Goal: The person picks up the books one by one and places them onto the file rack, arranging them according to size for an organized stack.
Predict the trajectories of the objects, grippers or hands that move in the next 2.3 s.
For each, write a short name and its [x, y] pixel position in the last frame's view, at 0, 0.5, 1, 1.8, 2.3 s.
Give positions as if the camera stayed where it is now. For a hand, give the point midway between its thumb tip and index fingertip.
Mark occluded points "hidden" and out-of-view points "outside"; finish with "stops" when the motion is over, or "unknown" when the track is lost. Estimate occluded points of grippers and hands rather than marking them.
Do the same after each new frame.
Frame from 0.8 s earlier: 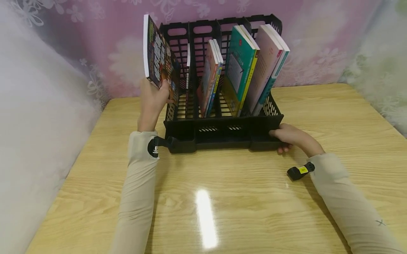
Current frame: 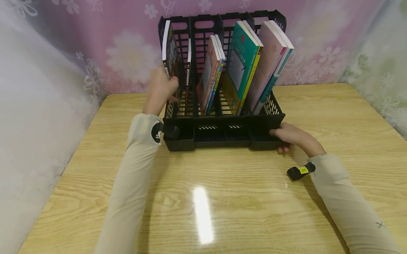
black illustrated paperback book: [172, 59] [179, 66] [185, 71] stops
left hand: [179, 76] [183, 77] [188, 86] [192, 90] [193, 92]

